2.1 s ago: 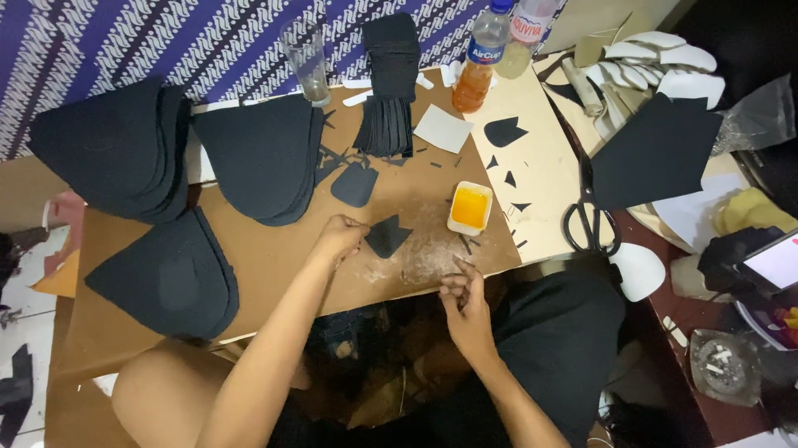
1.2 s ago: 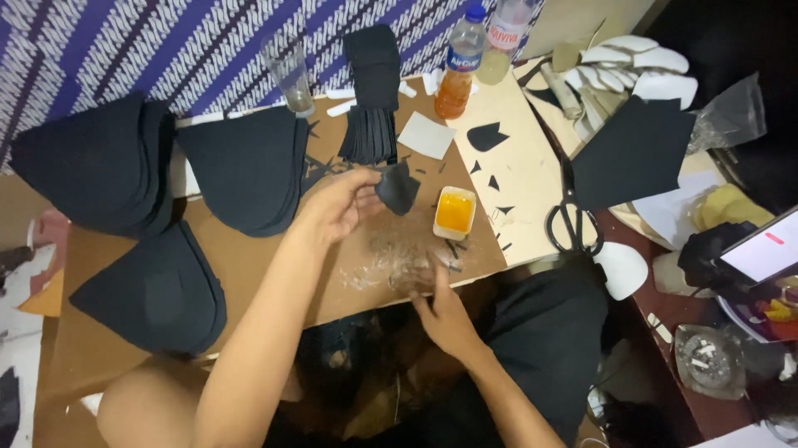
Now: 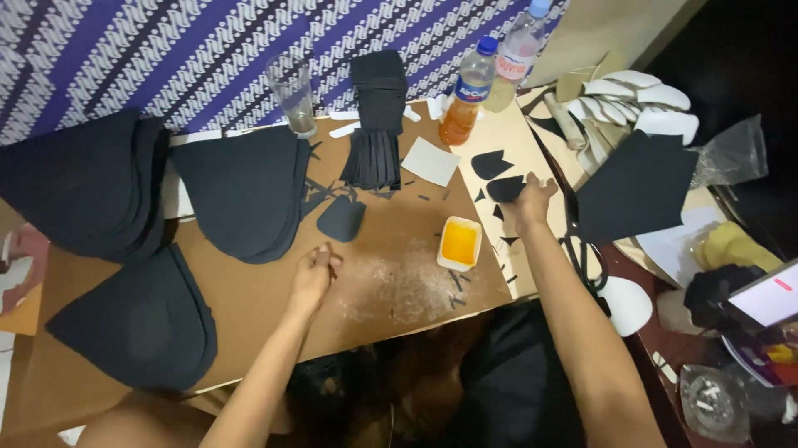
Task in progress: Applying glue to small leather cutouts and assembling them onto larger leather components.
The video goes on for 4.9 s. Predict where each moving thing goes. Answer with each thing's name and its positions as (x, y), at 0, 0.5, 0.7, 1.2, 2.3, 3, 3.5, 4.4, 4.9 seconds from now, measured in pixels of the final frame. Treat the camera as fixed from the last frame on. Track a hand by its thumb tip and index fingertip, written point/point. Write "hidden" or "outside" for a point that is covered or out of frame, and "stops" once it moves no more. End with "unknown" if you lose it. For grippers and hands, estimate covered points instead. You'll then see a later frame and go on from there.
small black tulip-shaped leather cutout: (340, 219) (340, 219) (340, 219) (342, 217) (364, 281) (354, 286) stops
left hand: (326, 244)/(340, 260) (339, 230)/(319, 216) (344, 223)/(317, 216) (338, 221)/(323, 216) (364, 297)/(359, 281) (362, 329)/(356, 294) (362, 331)/(355, 295) (368, 345)/(354, 295) (367, 345)/(354, 295)
right hand: (532, 172)/(551, 180) (501, 177)/(534, 159) (506, 180)/(534, 150) (439, 252)/(453, 246) (442, 275)/(461, 283) (372, 292)/(366, 272) (368, 282)/(367, 268) (375, 297)/(379, 270) (381, 295)/(381, 272)

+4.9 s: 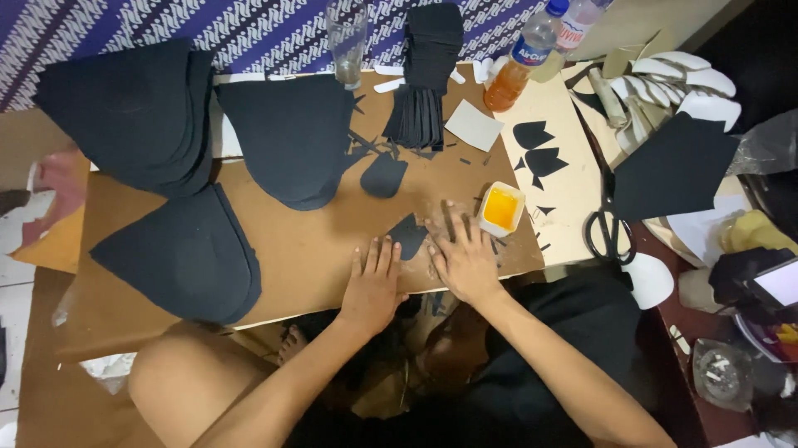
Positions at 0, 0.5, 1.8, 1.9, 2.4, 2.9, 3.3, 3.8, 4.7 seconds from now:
left hand: (407, 296)/(397, 247) (404, 296)/(394, 248) (394, 291)/(378, 253) (390, 292)/(377, 254) (390, 284)/(377, 254) (372, 285)/(376, 251) (378, 268)/(374, 255) stops
right hand: (429, 248)/(428, 226) (426, 252)/(428, 234) (404, 254)/(400, 229) (391, 262)/(383, 236) (397, 275)/(394, 239) (410, 275)/(407, 259) (488, 212)/(502, 209) (499, 234)/(512, 231) (415, 261)/(416, 231)

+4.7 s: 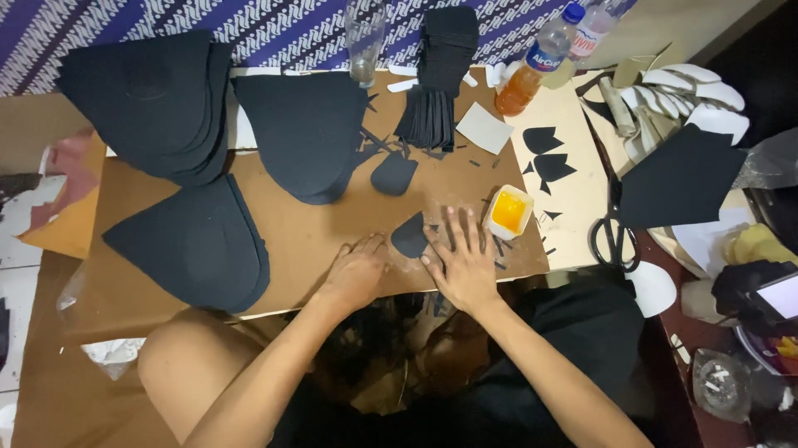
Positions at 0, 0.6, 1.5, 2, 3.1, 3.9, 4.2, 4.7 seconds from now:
left hand: (388, 264)/(383, 253) (387, 265)/(385, 253) (381, 264)/(389, 245) (376, 260)/(382, 249) (364, 256)/(360, 253) stops
right hand: (423, 260)/(425, 230) (411, 270)/(417, 260) (389, 280)/(398, 247) (392, 267)/(411, 240) (411, 265)/(401, 237) (419, 245)/(416, 218) (413, 251)/(408, 226) (418, 234)/(418, 211)

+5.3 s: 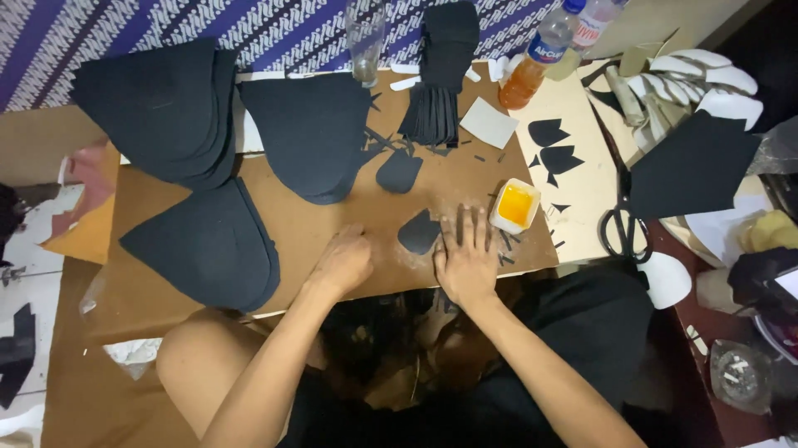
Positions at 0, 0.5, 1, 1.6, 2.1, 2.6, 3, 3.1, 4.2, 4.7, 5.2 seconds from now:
small black tulip-shaped leather cutout: (419, 233) (419, 233) (419, 233) (419, 233) (419, 233) (419, 233) (419, 233) (419, 233) (426, 230) (461, 187) (469, 248)
left hand: (369, 258)/(365, 253) (376, 245)/(372, 239) (371, 245)/(375, 234) (379, 232)/(385, 230) (388, 236)/(389, 243) (386, 228)/(387, 245) (396, 226)/(385, 235) (397, 226)/(385, 235) (411, 226)/(404, 217) (431, 195)/(423, 185) (439, 244)/(440, 235)
right hand: (438, 246)/(442, 219) (418, 280)/(417, 256) (423, 268)/(421, 246) (415, 241)/(411, 218) (441, 249)/(444, 226) (450, 269)/(451, 260) (466, 280)/(476, 253) (466, 281)/(475, 253) (463, 279)/(476, 247) (458, 274)/(489, 236) (522, 239)/(504, 221)

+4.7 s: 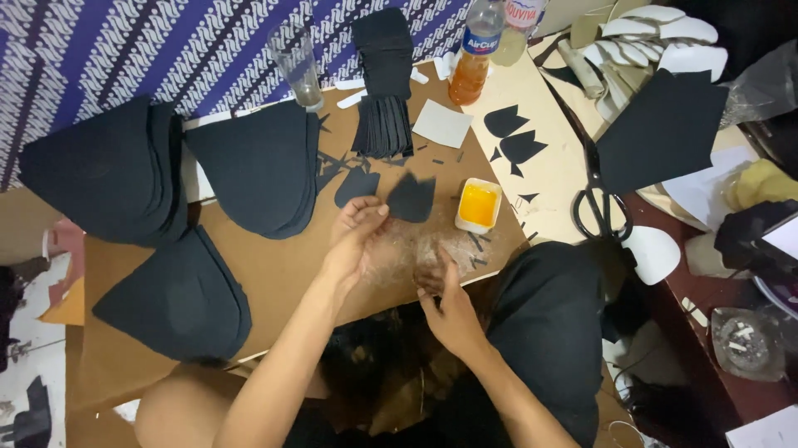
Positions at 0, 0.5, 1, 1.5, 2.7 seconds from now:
small black tulip-shaped leather cutout: (410, 199) (428, 260) (540, 184) (543, 177) (537, 175)
left hand: (383, 212)/(376, 203) (398, 261)/(400, 251) (377, 248)/(381, 252) (352, 243)/(353, 241) (360, 192)/(344, 190)
right hand: (423, 288)/(444, 246) (483, 241)/(463, 225) (578, 147)/(598, 159) (554, 148)/(590, 134) (482, 211)/(491, 218)

